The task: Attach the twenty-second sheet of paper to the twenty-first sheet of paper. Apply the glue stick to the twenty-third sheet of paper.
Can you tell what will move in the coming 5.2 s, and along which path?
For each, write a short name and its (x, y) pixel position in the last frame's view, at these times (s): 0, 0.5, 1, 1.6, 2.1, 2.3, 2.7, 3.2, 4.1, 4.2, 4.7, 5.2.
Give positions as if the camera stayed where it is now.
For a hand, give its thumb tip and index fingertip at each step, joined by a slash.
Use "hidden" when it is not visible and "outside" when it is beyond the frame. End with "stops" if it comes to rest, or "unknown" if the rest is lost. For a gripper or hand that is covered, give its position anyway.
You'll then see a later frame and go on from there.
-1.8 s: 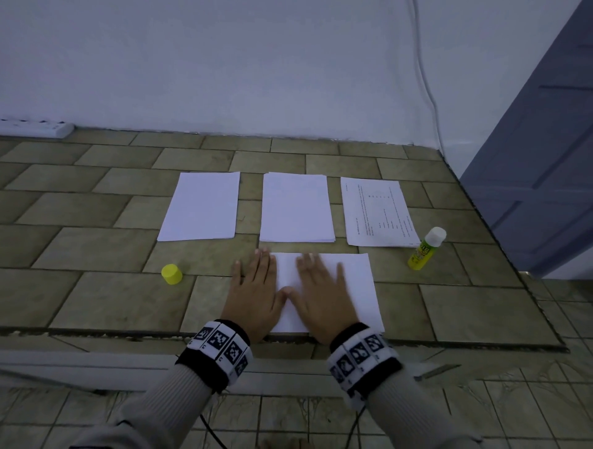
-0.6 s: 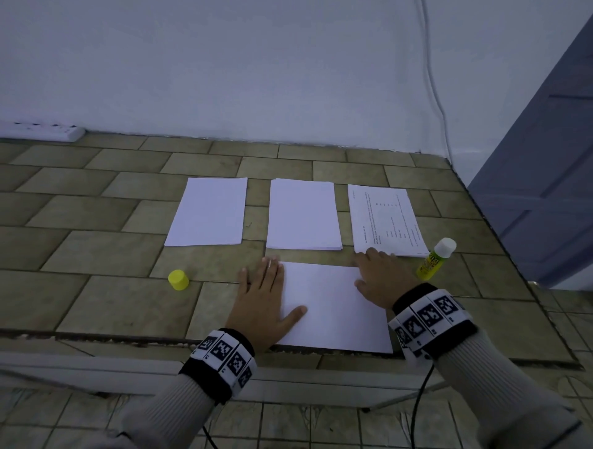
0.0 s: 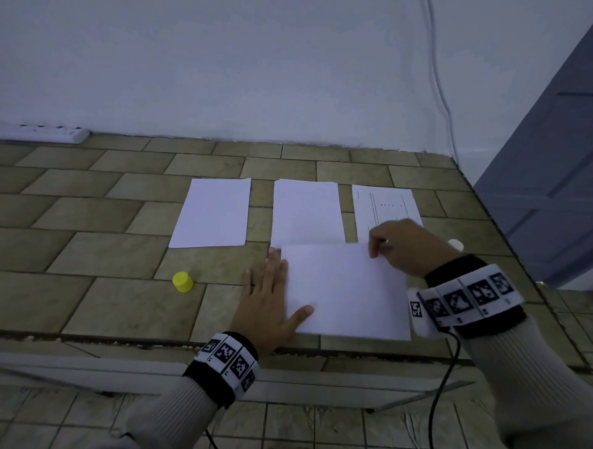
blank white paper sheet: (339, 290) (311, 215) stops
blank white paper sheet: (213, 212) (213, 212) (213, 212) (213, 212) (213, 212) (213, 212) (214, 211) (310, 218) (329, 302) stops
yellow glue stick: (451, 250) (451, 250) (451, 250) (451, 250) (451, 250) (451, 250) (445, 258) (441, 259) (375, 277) (357, 275) (292, 248) (285, 251)
left hand: (311, 305)/(284, 260) (309, 305)/(285, 264) (309, 305)/(286, 267) (308, 303)/(287, 265) (252, 218)/(231, 204) (243, 232)/(214, 220) (232, 226)/(215, 226) (289, 256)/(289, 235) (295, 306)/(273, 265) (291, 307)/(274, 268) stops
right hand: (384, 246)/(374, 257) (351, 229)/(348, 219) (331, 236)/(339, 220) (329, 229)/(340, 218) (428, 220)/(471, 201) (425, 236)/(467, 236) (434, 251)/(448, 251) (427, 260)/(441, 251) (358, 260)/(373, 247) (342, 261)/(355, 252) (284, 251)/(296, 243) (282, 254)/(290, 243)

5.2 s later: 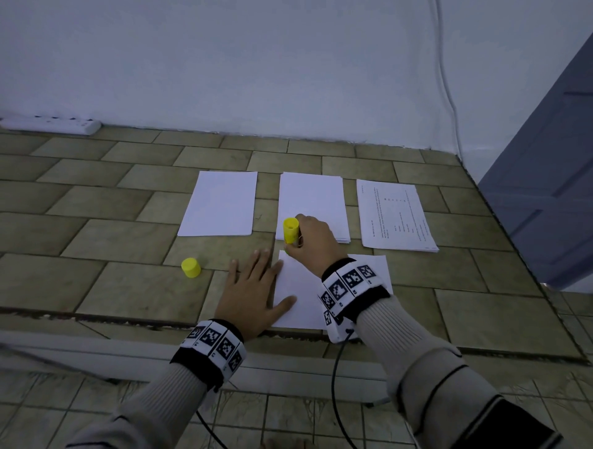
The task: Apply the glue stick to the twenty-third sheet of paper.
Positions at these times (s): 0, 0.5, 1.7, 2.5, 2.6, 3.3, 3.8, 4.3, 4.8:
yellow glue stick: (292, 233) (380, 240) (344, 263) (298, 297) (287, 301) (392, 312) (392, 296) (287, 297) (291, 253)
left hand: (294, 295)/(280, 260) (293, 295)/(280, 260) (300, 304)/(280, 257) (283, 284)/(281, 258) (282, 287)/(279, 260) (285, 286)/(280, 258) (303, 308)/(281, 258) (299, 314)/(282, 259) (303, 319)/(280, 256)
right hand: (287, 243)/(295, 232) (372, 249)/(379, 246) (335, 266)/(344, 271) (287, 308)/(293, 298) (277, 313)/(281, 298) (376, 315)/(373, 303) (369, 296)/(373, 288) (278, 311)/(278, 287) (286, 266)/(291, 257)

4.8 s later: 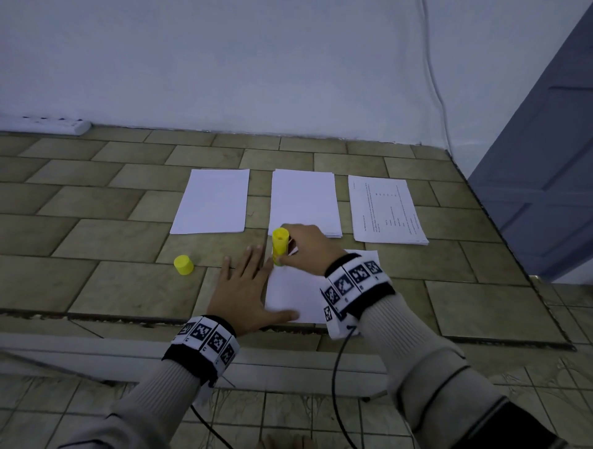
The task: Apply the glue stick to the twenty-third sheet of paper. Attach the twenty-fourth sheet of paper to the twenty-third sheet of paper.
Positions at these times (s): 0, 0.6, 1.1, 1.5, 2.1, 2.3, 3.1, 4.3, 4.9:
yellow glue stick: (280, 245) (327, 275) (331, 268) (332, 239) (390, 298) (385, 286) (388, 244) (437, 240) (437, 240)
left hand: (296, 313)/(273, 252) (295, 304)/(273, 252) (294, 306)/(272, 253) (294, 306)/(272, 253) (295, 306)/(272, 253) (295, 306)/(273, 253) (296, 307)/(272, 252) (285, 289)/(270, 250) (284, 288)/(270, 253)
right hand: (278, 261)/(283, 252) (322, 287)/(326, 282) (328, 280)/(329, 276) (331, 251)/(335, 248) (385, 309)/(378, 300) (377, 298)/(374, 288) (379, 248)/(393, 235) (374, 250)/(378, 251) (369, 232)/(381, 228)

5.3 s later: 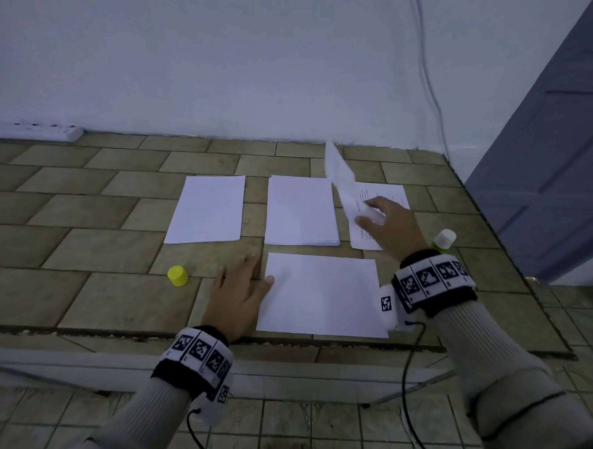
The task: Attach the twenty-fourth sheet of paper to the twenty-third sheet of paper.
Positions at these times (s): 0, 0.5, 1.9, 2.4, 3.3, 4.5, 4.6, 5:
printed paper sheet: (347, 187) (314, 273) (321, 292) stops
left hand: (270, 274)/(259, 253) (263, 269)/(270, 253) (274, 291)/(276, 281) (275, 293)/(276, 283) (274, 294)/(275, 283) (288, 285)/(277, 256) stops
right hand: (358, 217)/(364, 206) (349, 290)/(344, 272) (372, 303)/(366, 286) (372, 304)/(367, 287) (370, 303)/(366, 287) (351, 283)/(367, 258) (363, 283)/(380, 259) (281, 291)/(295, 259)

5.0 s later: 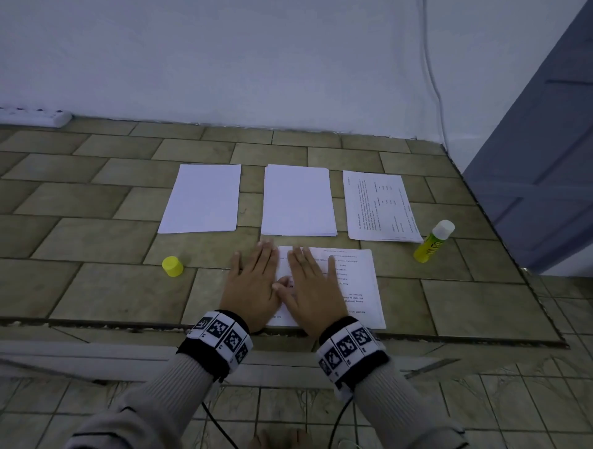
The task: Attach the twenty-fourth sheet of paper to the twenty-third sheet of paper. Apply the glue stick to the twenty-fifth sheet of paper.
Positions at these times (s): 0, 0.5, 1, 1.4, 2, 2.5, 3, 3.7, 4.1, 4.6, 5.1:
printed paper sheet: (318, 286) (318, 286) (318, 286) (318, 286) (331, 277) (313, 184) (301, 199) stops
blank white paper sheet: (203, 198) (203, 198) (203, 198) (203, 198) (203, 198) (203, 198) (203, 198) (203, 198) (203, 198) (203, 196) (270, 175)
yellow glue stick: (434, 242) (434, 242) (434, 242) (434, 242) (434, 242) (434, 242) (434, 242) (434, 242) (434, 242) (425, 237) (421, 236)
left hand: (284, 277)/(275, 247) (285, 276)/(273, 249) (294, 277)/(272, 246) (295, 278)/(272, 245) (299, 284)/(276, 244) (298, 283)/(267, 242) (297, 282)/(272, 244) (295, 272)/(272, 243) (244, 205)/(221, 192) (230, 221)/(209, 216) (258, 206)/(252, 189)
right hand: (278, 282)/(292, 250) (359, 282)/(371, 258) (348, 268)/(345, 247) (354, 255)/(354, 247) (368, 227)/(361, 235) (363, 193)/(360, 185) (330, 218)/(332, 208) (338, 203)/(339, 190) (437, 211)/(478, 190) (416, 242)/(433, 236) (413, 242)/(430, 232)

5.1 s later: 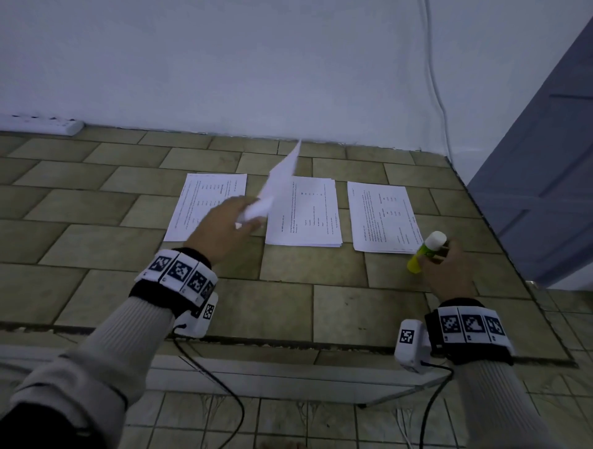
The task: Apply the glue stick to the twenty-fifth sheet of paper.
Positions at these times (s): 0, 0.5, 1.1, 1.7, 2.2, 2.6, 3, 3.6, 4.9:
blank white paper sheet: (275, 187) (326, 291) (324, 299) stops
yellow glue stick: (426, 252) (420, 257) (351, 259) (288, 241) (297, 246) (374, 254) (341, 256) (298, 278) (288, 320)
left hand: (263, 217)/(257, 199) (291, 335)/(307, 297) (293, 305)/(274, 266) (291, 305)/(271, 262) (291, 305)/(271, 261) (290, 305)/(270, 262) (290, 305)/(271, 260) (295, 312)/(269, 261) (277, 288)/(269, 269)
right hand: (418, 255)/(434, 245) (411, 258)/(425, 245) (339, 254)/(355, 238) (279, 251)/(286, 241) (292, 254)/(299, 242) (367, 255)/(378, 249) (333, 263)/(343, 258) (294, 282)/(301, 274) (282, 327)/(283, 309)

